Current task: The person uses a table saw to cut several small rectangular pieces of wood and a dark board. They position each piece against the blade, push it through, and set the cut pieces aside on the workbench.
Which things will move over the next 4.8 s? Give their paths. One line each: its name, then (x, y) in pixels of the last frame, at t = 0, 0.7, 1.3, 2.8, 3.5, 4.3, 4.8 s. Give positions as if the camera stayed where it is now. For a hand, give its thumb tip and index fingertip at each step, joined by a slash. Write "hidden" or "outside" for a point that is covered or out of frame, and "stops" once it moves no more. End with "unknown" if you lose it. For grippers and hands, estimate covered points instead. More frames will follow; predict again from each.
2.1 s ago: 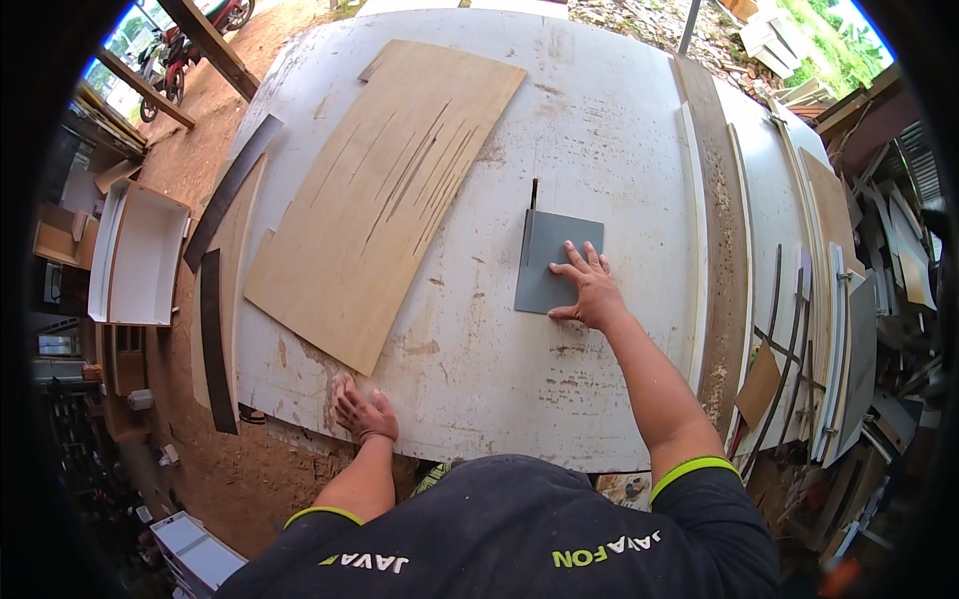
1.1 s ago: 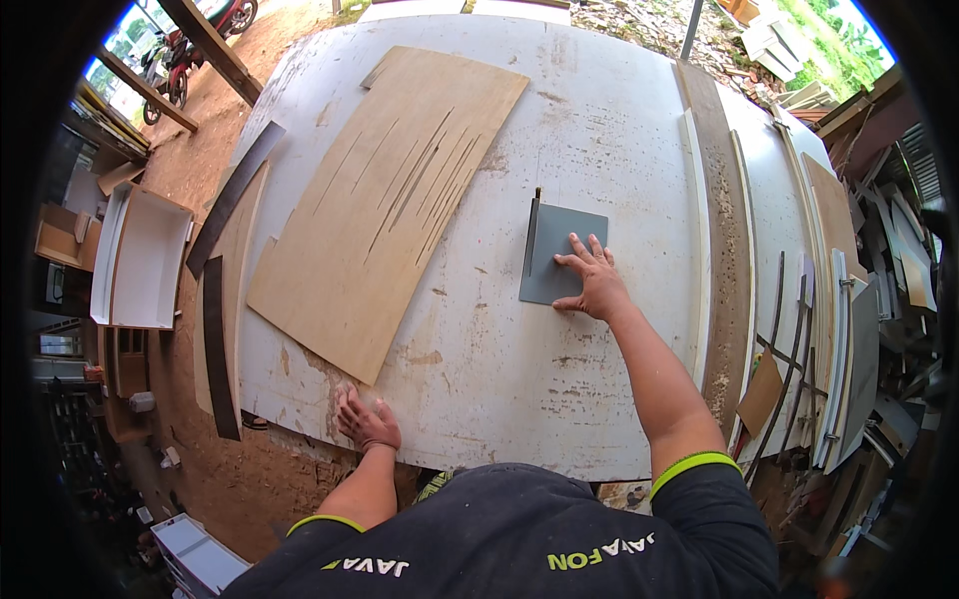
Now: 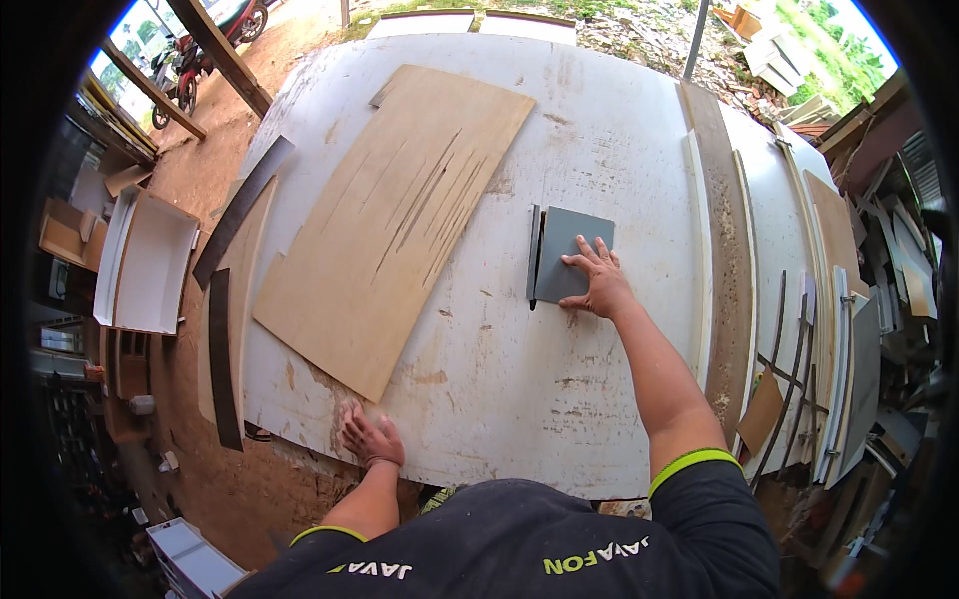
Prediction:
small gray laminate panel: (574, 258) (624, 328) (576, 432) (493, 446) (517, 430) (539, 428) (580, 395)
left hand: (384, 421)/(353, 403) (386, 413)/(354, 396) (386, 401)/(355, 385) (419, 423)/(432, 401) (446, 435)/(449, 407) (451, 427)/(463, 431) (390, 410)/(397, 408)
right hand: (563, 309)/(567, 261) (599, 376)/(617, 330) (581, 435)/(623, 426) (573, 462)/(569, 467) (602, 432)/(598, 411) (590, 420)/(584, 406) (571, 444)/(583, 407)

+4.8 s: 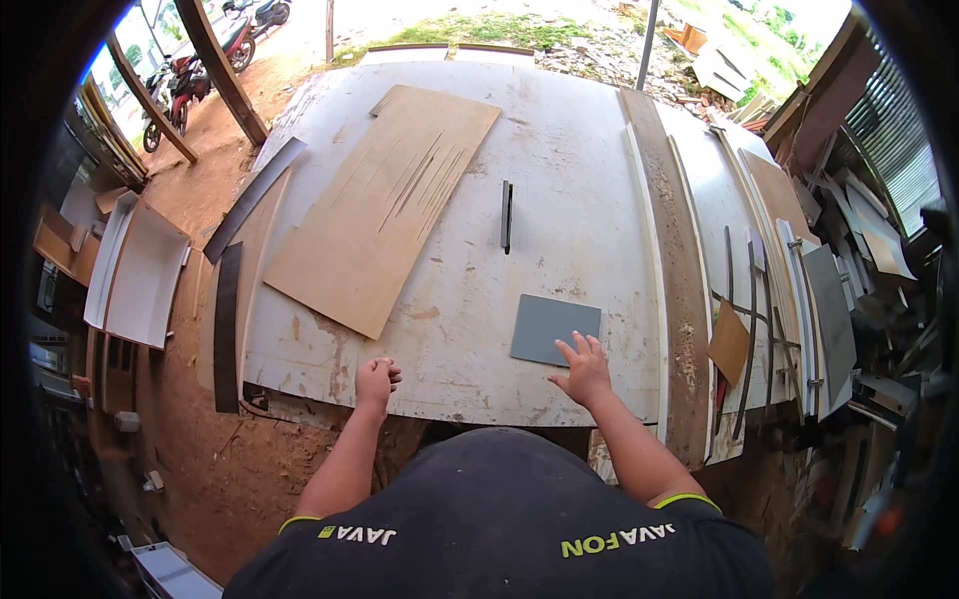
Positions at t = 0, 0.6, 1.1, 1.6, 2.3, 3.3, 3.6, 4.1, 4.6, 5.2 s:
small gray laminate panel: (556, 331) (549, 328) (542, 308) (542, 298) (541, 285) hidden hidden (543, 261) (543, 251) (545, 238)
left hand: (386, 360)/(392, 362) (358, 361)/(330, 357) (356, 368)/(328, 360) (355, 372)/(328, 363) (355, 373)/(328, 365) stops
right hand: (554, 379)/(560, 343) (540, 369)/(539, 319) (535, 347)/(529, 302) unknown

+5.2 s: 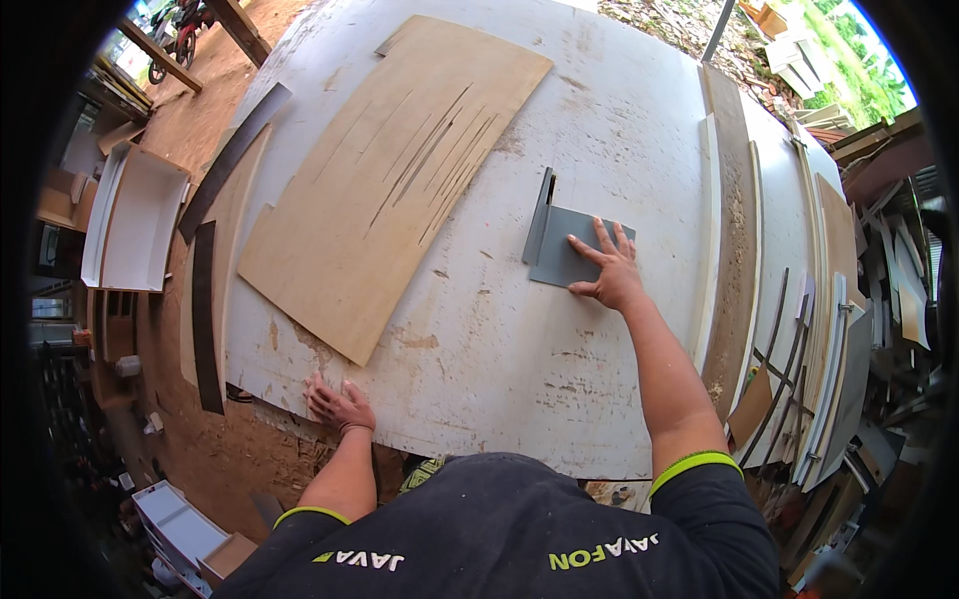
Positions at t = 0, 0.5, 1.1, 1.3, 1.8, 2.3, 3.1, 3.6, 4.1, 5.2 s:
small gray laminate panel: (584, 248) (588, 234) (584, 368) (579, 375) (592, 372) (579, 371) (571, 317) (568, 311) hidden (571, 297)
left hand: (345, 384)/(314, 372) (349, 380)/(316, 370) (347, 369)/(317, 360) (347, 365)/(316, 357) (347, 364)/(317, 356) (347, 366)/(317, 358) (346, 371)/(315, 363) stops

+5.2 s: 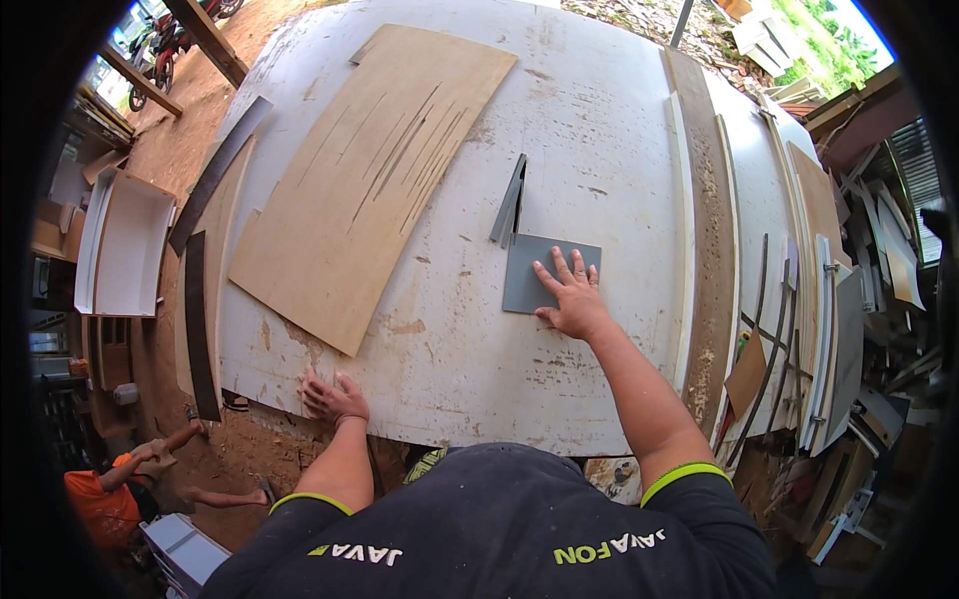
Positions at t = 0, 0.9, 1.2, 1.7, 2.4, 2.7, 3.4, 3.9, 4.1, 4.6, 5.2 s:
small gray laminate panel: (551, 276) hidden hidden hidden hidden (560, 227) (577, 210) (592, 321) (574, 355) (560, 365) (562, 343)

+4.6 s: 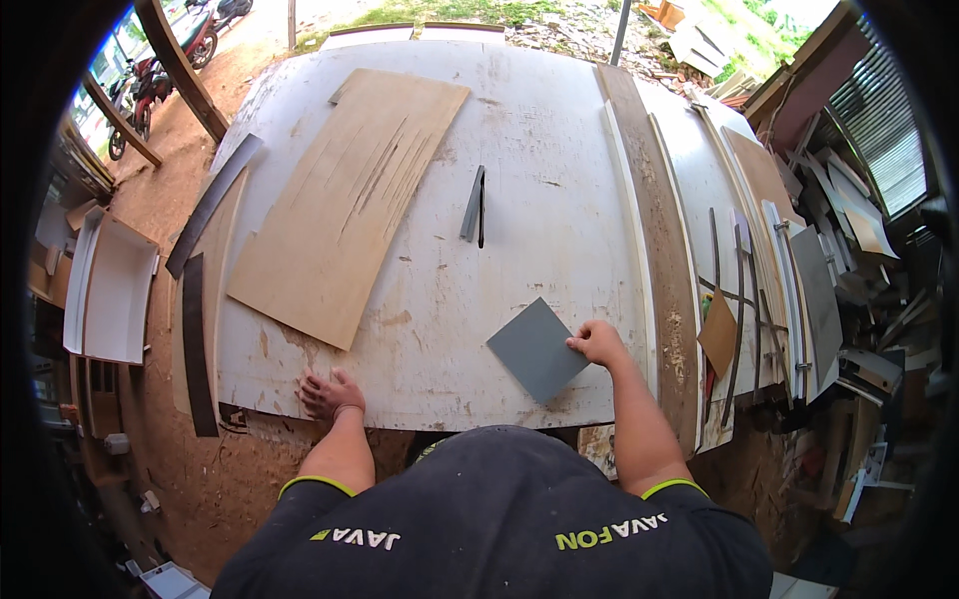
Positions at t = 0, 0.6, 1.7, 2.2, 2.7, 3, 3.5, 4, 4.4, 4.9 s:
small gray laminate panel: (538, 349) (535, 321) (662, 261) stops
small brown wood-grain panel: (718, 332) (718, 332) (718, 336) (658, 276) (519, 346) (513, 337) (505, 359) (496, 361) stops
right hand: (564, 345)/(576, 339) (573, 332)/(574, 333) (705, 341)/(697, 338) (666, 333)/(664, 333) (537, 379)/(571, 354) (534, 363)/(548, 358) (560, 382)/(544, 372) (523, 394)/(538, 363) (517, 382)/(549, 357) (513, 372)/(538, 362)

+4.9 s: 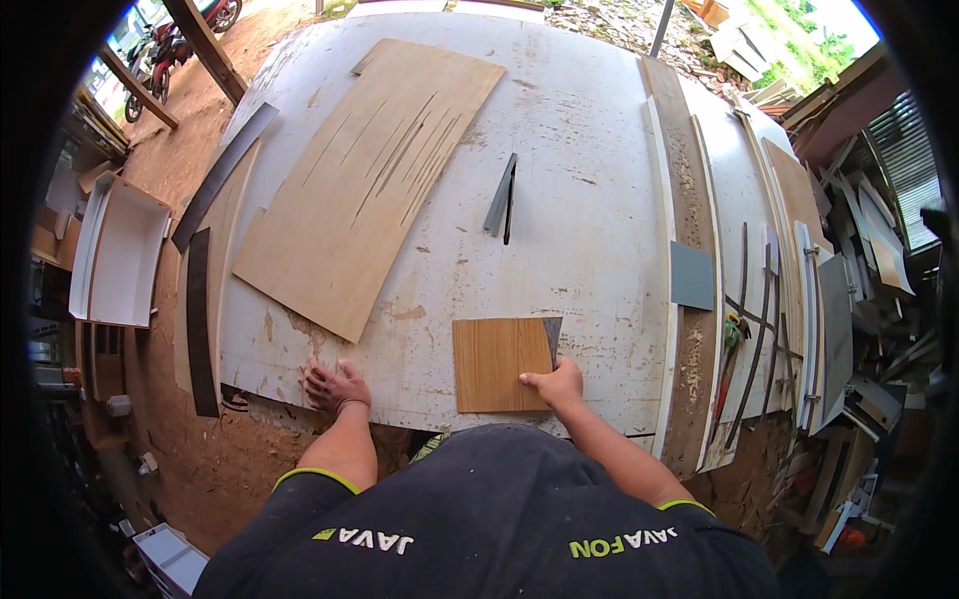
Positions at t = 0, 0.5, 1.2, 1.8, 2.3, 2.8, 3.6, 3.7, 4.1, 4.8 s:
small brown wood-grain panel: (505, 364) (543, 350) (538, 355) (506, 324) (501, 299) (503, 284) hidden hidden hidden (506, 258)
right hand: (526, 374)/(552, 366) (581, 341)/(581, 334) (529, 419)/(569, 359) (534, 378)/(535, 327) (532, 352)/(535, 305) (533, 335)/(536, 289) unknown

